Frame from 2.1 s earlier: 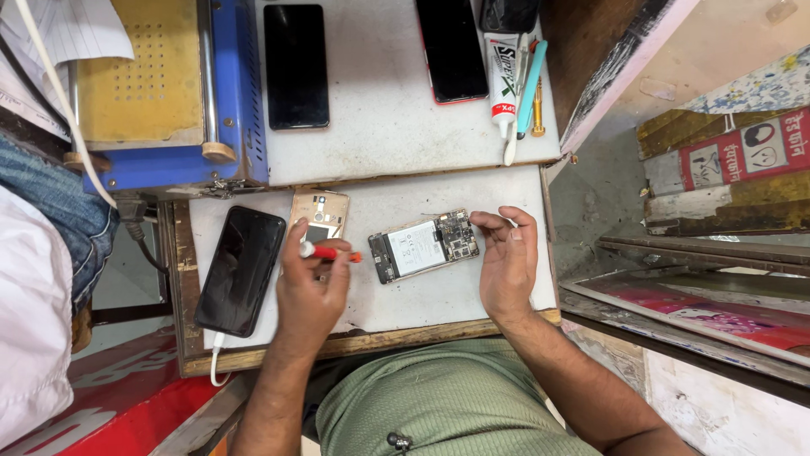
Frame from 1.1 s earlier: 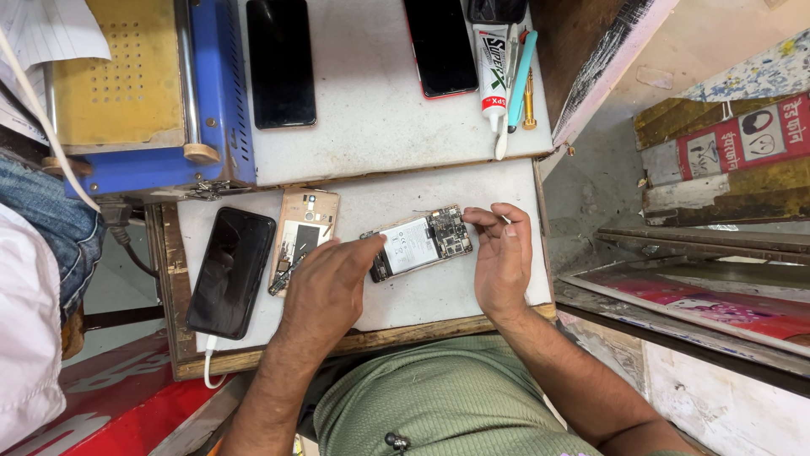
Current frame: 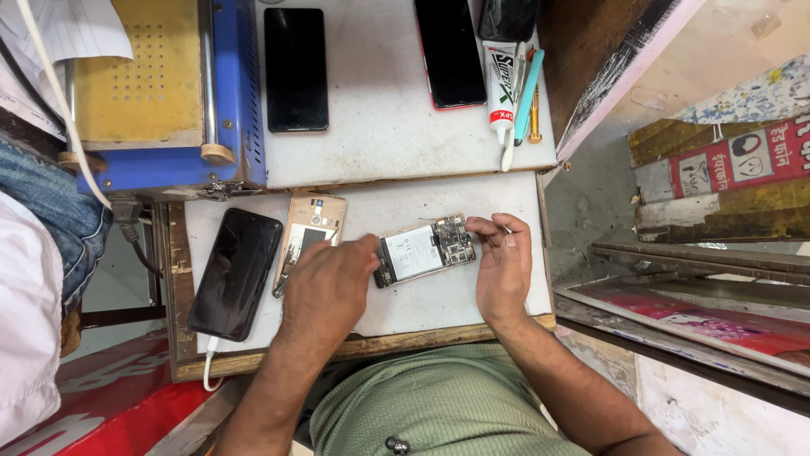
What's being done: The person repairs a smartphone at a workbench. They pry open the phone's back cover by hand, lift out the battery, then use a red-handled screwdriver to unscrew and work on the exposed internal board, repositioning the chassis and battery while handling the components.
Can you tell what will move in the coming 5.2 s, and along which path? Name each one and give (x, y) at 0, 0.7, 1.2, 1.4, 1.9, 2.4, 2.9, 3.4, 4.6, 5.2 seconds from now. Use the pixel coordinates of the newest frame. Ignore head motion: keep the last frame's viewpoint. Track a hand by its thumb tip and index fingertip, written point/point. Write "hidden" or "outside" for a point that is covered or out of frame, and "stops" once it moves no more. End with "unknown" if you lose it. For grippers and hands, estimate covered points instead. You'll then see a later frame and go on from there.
red-handled screwdriver: hidden (337, 255) (256, 242) (256, 241) (340, 253) (349, 253) (357, 254) (365, 255) (275, 246) (279, 254)
left hand: (372, 260)/(367, 235) (357, 252)/(332, 224) (270, 242)/(262, 231) (272, 239)/(265, 236) (352, 258)/(314, 220) (364, 258)/(348, 228) (365, 264)/(366, 238) (364, 262)/(362, 237) (292, 248)/(252, 218) (299, 253)/(281, 242)
right hand: (506, 239)/(495, 220) (452, 253)/(446, 229) (410, 280)/(415, 231) stops

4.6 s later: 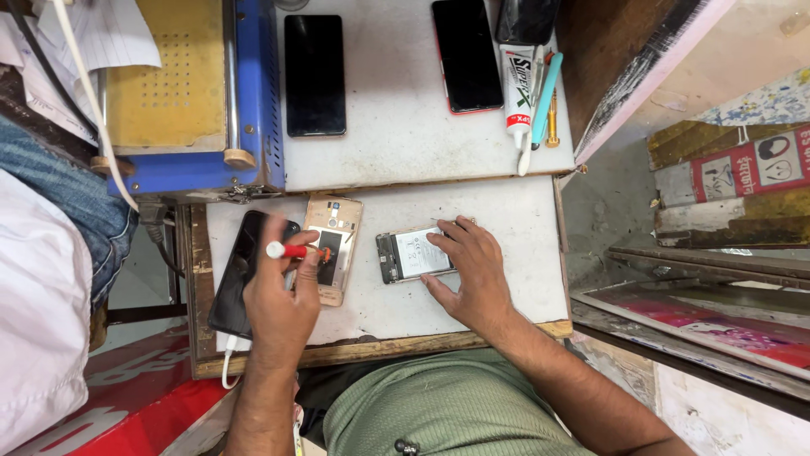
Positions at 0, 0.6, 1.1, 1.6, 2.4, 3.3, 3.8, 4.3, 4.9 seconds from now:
red-handled screwdriver: (296, 251) (300, 258) (369, 269) (391, 270) (379, 266) (293, 256) (363, 262) (368, 263) (382, 268)
left hand: (312, 253)/(274, 223) (319, 257)/(302, 246) (380, 275)/(367, 249) (392, 276)/(391, 258) (399, 273)/(383, 250) (315, 264)/(260, 226) (377, 269)/(356, 238) (384, 270)/(368, 239) (392, 274)/(377, 241)

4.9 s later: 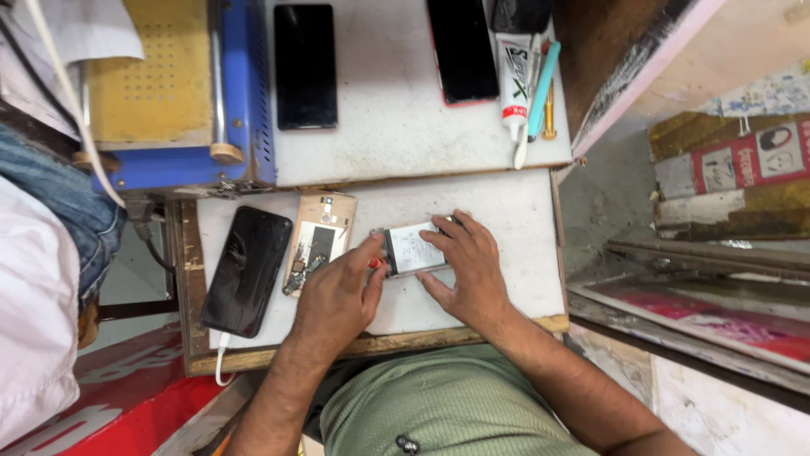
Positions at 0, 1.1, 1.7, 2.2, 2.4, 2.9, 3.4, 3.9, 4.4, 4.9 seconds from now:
red-handled screwdriver: (375, 263) (363, 272) (366, 276) (369, 279) (369, 279) (368, 278) hidden hidden hidden (342, 266)
left hand: (386, 270)/(369, 236) (379, 277)/(361, 253) (390, 290)/(383, 270) (383, 286)/(374, 268) (377, 290)/(383, 268) (374, 281)/(367, 258) (379, 284)/(383, 264) (384, 293)/(394, 268) (377, 290)/(385, 269) (356, 269)/(334, 242)
right hand: (424, 278)/(426, 234) (420, 277)/(424, 234) (423, 278)/(424, 237) (423, 280)/(424, 236) (423, 281)/(424, 236) (422, 278)/(424, 234) (422, 277)/(423, 234) (420, 281)/(419, 238) (389, 292)/(361, 230) (384, 291)/(359, 231)

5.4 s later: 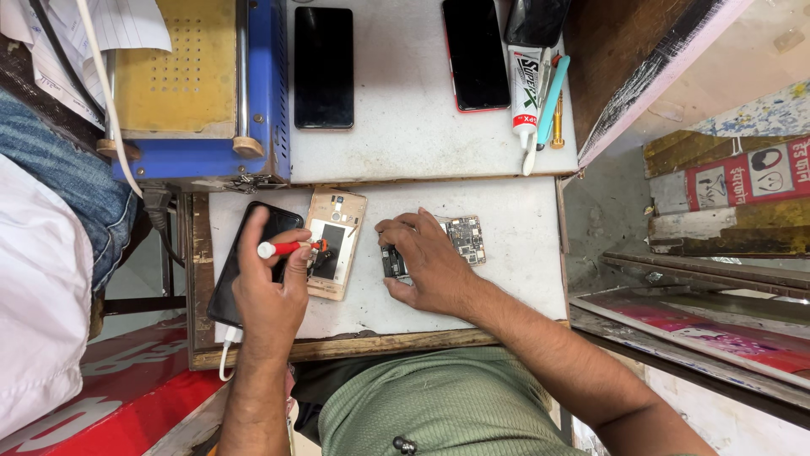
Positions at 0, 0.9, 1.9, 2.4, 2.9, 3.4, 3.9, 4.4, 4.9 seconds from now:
red-handled screwdriver: (289, 248) (296, 235) (340, 254) (300, 252) (393, 249) (390, 222) (393, 101) stops
small black speaker cover: (391, 260) (391, 260) (369, 249) (320, 241) (324, 252) stops
left hand: (305, 248)/(266, 216) (309, 239)/(309, 234) (368, 262)/(358, 248) (324, 258)/(305, 247) (399, 282)/(390, 231) (385, 252)/(387, 206) (422, 190)/(440, 167) (417, 254)/(415, 244) (424, 248)/(422, 237)
right hand: (389, 281)/(385, 244) (387, 282)/(383, 251) (397, 284)/(405, 240) (487, 249)/(503, 220) (489, 235)/(494, 221) (483, 241)/(484, 223) (469, 256)/(470, 222) (468, 257)/(467, 235) (463, 263)/(462, 242)

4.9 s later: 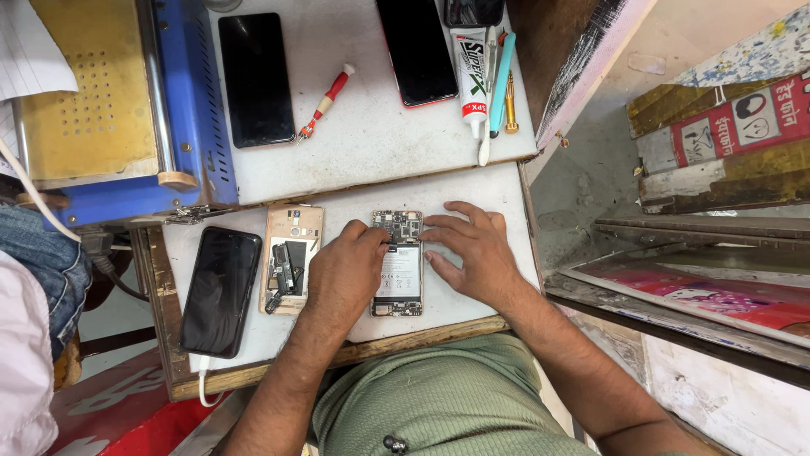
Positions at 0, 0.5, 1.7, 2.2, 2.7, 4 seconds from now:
white phone battery: (400, 271) (400, 271) (400, 271) (386, 271) (390, 274) (291, 245)
left hand: (386, 250)/(383, 238) (382, 246)/(375, 238) (379, 309)/(371, 296) (378, 307)/(368, 293) (364, 290)/(370, 273) (356, 306)/(355, 290)
right hand: (429, 260)/(425, 239) (439, 259)/(436, 246) (410, 303)/(379, 261) (405, 300)/(370, 274) (421, 267)/(391, 229) outside

